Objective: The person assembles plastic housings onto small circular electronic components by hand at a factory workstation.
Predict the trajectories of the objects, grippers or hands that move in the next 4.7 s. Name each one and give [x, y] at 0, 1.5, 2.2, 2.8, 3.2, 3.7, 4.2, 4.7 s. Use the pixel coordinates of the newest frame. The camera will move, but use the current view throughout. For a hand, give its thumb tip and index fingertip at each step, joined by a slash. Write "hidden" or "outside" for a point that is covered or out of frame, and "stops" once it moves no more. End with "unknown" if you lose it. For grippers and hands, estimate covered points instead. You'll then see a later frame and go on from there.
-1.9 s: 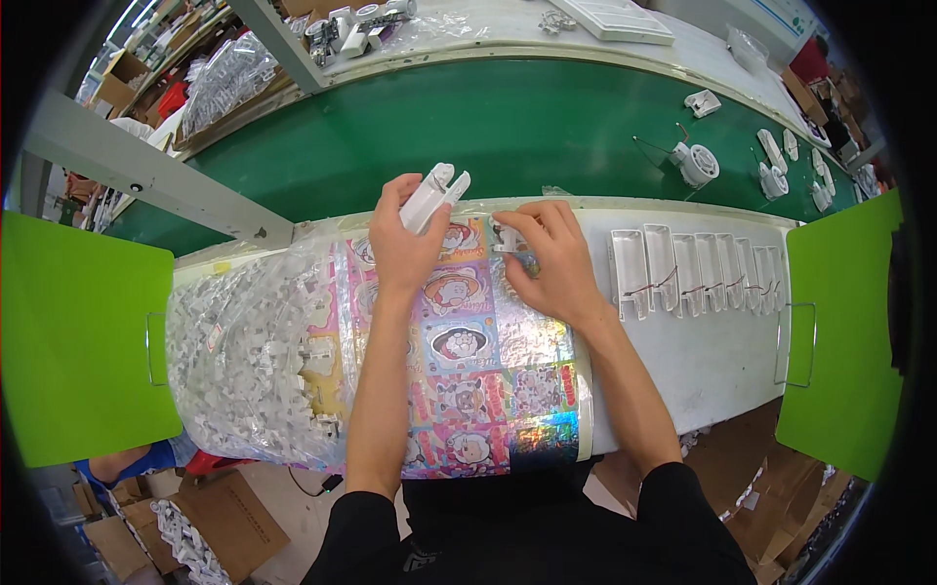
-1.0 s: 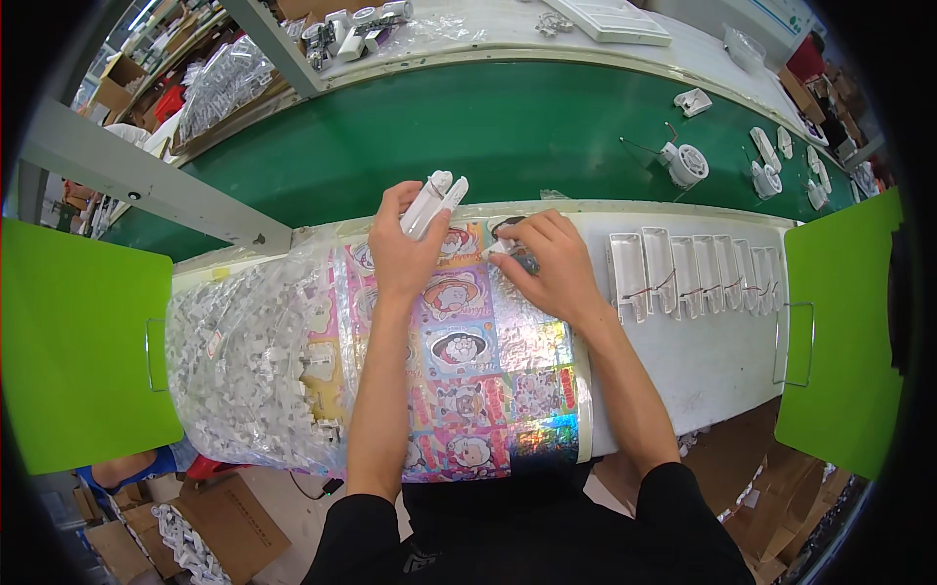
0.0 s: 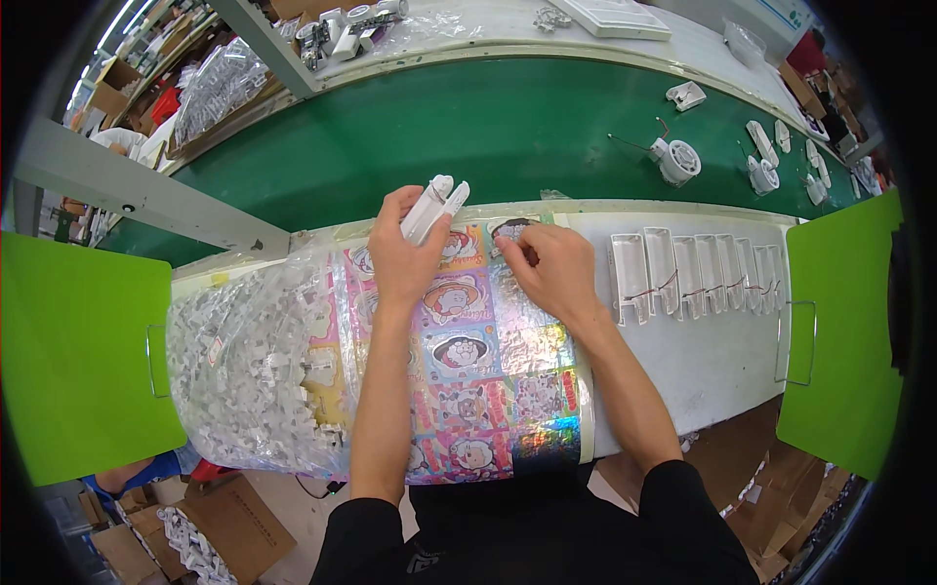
white oblong plastic housing: [433, 211] [492, 307] stops
small white hinge clip: [517, 243] [527, 223] [528, 229] [530, 234] [552, 223] [499, 256] [518, 257] [505, 266]
round white fan head with wires: [676, 161] [676, 161] [654, 159] [420, 179] [429, 236] [469, 274] [479, 269] [462, 291]
left hand: [444, 217]/[418, 190] [448, 235]/[449, 233] [675, 184]/[647, 141] [426, 184]/[383, 160] [438, 256]/[426, 215] [466, 284]/[480, 243] [497, 285]/[492, 250] [494, 279]/[489, 258]
right hand: [501, 240]/[525, 256] [532, 229]/[534, 216] [505, 262]/[508, 224] [526, 243]/[531, 225] [546, 247]/[558, 225] [506, 278]/[507, 254] [518, 269]/[518, 238] [507, 283]/[502, 247]

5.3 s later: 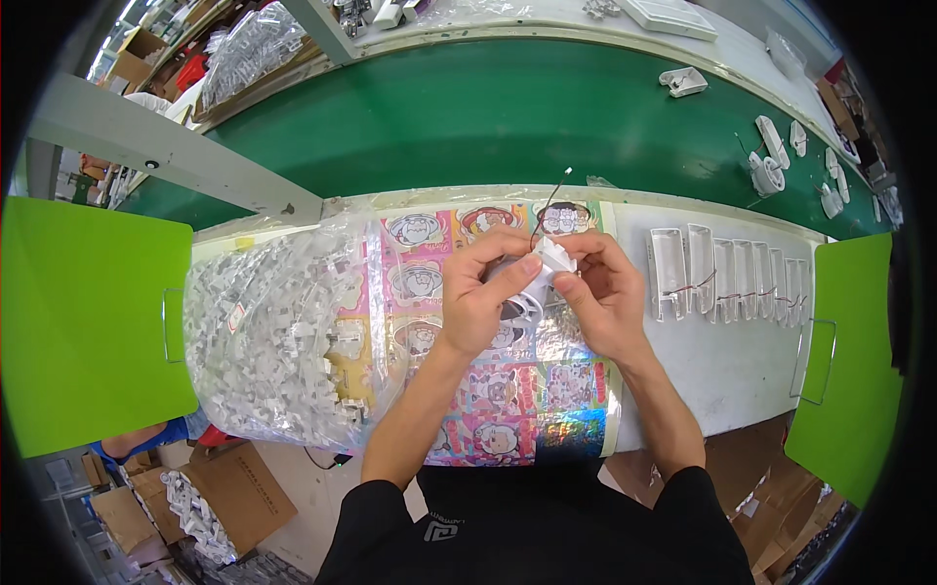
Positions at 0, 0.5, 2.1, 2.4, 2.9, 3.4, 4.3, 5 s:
white oblong plastic housing: [534, 289] [534, 289] [497, 263] [494, 260] [455, 212] [405, 134] stops
small white hinge clip: [555, 257] [493, 198] [521, 251] [516, 250] [466, 175] [443, 147] [408, 107] [408, 107]
round white fan head with wires: [518, 290] [512, 250] [559, 242] [559, 233] [468, 137] [419, 82] stops
white oblong plastic housing: [682, 82] [682, 82] [682, 82] [682, 82] [682, 82] [682, 82] [709, 124] [576, 82]
white oblong plastic housing: [772, 140] [772, 140] [772, 140] [772, 140] [772, 140] [772, 140] [745, 135] [636, 95]
left hand: [533, 261]/[539, 254] [479, 233]/[483, 199] [517, 275]/[519, 231] [527, 273]/[523, 227] [478, 194]/[459, 171] [521, 64]/[481, 17] [735, 110]/[709, 110] [611, 76]/[576, 65]
right hand: [547, 276]/[551, 240] [516, 298]/[553, 231] [560, 273]/[528, 252] [562, 266]/[535, 236] [554, 254]/[556, 209] [538, 253]/[532, 230] [497, 267]/[487, 235] [477, 303]/[466, 288]

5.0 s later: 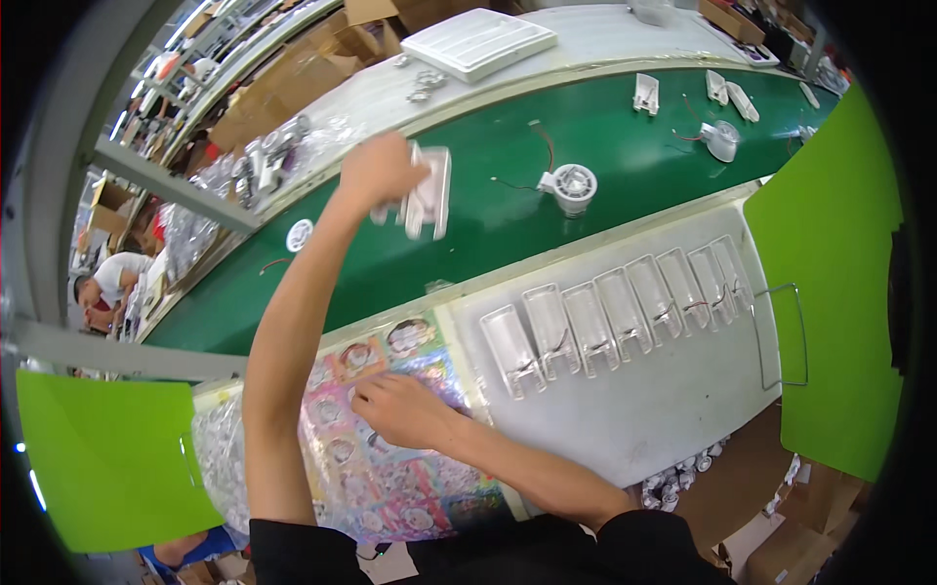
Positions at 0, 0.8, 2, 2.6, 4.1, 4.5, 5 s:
white oblong plastic housing: [389, 197] [434, 382] stops
white oblong plastic housing: [427, 190] [476, 393] stops
round white fan head with wires: [572, 187] [572, 187] [364, 521] [362, 520] [377, 534] [378, 538] [476, 511]
small white hinge clip: hidden hidden hidden hidden [397, 484] [404, 492] [479, 453]
left hand: [422, 169]/[395, 174] [532, 247]/[498, 228] [392, 492]/[386, 488] [401, 489]/[396, 487] [389, 487]/[392, 480] [391, 493]/[396, 493] [415, 415]/[417, 391]
right hand: [375, 417]/[361, 407] [374, 456]/[366, 450] [376, 406]/[369, 399] [317, 441]/[305, 428] [397, 495]/[389, 474] [403, 506]/[399, 491] [476, 450]/[480, 439]

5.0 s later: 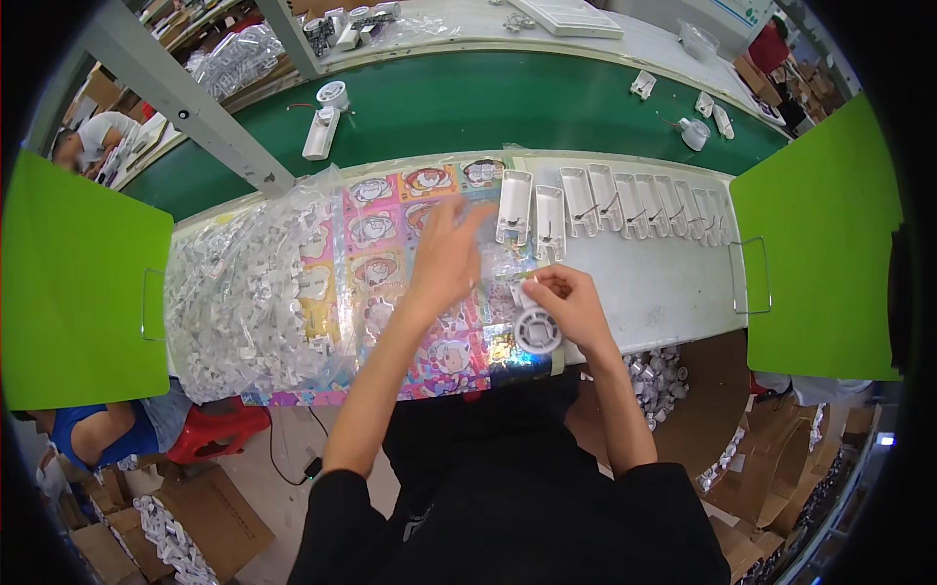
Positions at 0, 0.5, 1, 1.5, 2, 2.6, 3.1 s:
white oblong plastic housing: [514, 206] [472, 235] [458, 302] [462, 316] [455, 310] [433, 222] [415, 135]
round white fan head with wires: [537, 331] [530, 324] [545, 329] [532, 314] [525, 311] [474, 169] [410, 95]
small white hinge clip: [524, 294] [523, 289] [504, 323] [491, 307] [482, 302] [453, 202] [413, 117]
left hand: [471, 246]/[483, 221] [463, 259]/[464, 234] [443, 328]/[461, 276] [461, 340]/[481, 290] [478, 323]/[478, 290] [447, 207]/[446, 196] [410, 139]/[388, 125]
right hand: [525, 287]/[525, 282] [515, 341]/[528, 308] [527, 352]/[522, 319] [533, 342]/[499, 325] [530, 335]/[499, 316] [540, 301]/[543, 297] [527, 303]/[529, 297]

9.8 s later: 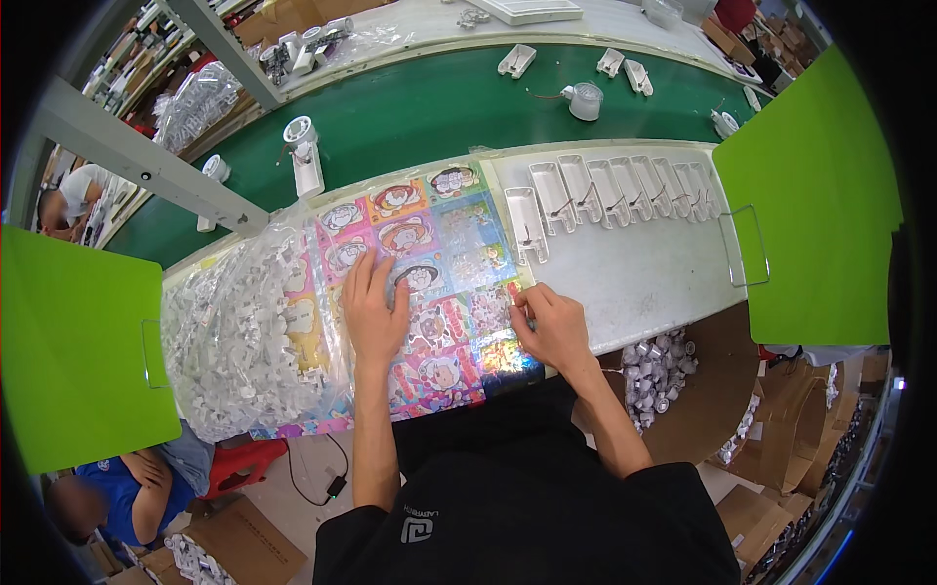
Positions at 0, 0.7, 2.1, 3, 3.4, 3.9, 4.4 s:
round white fan head with wires: [584, 101] [584, 101] [584, 101] [584, 101] [584, 101] [547, 81] [545, 105]
small white hinge clip: hidden hidden [432, 201] [418, 182] [413, 181] hidden hidden
left hand: [401, 283]/[389, 260] [370, 282]/[366, 269] [437, 206]/[426, 195] [418, 182]/[416, 171] [403, 173]/[397, 167] [538, 137]/[541, 104] [543, 139]/[533, 100]
right hand: [513, 310]/[522, 306] [513, 309]/[522, 306] [516, 307]/[523, 305] [421, 195]/[419, 164] [414, 190]/[421, 188] [392, 212]/[408, 202] [406, 203]/[421, 198]

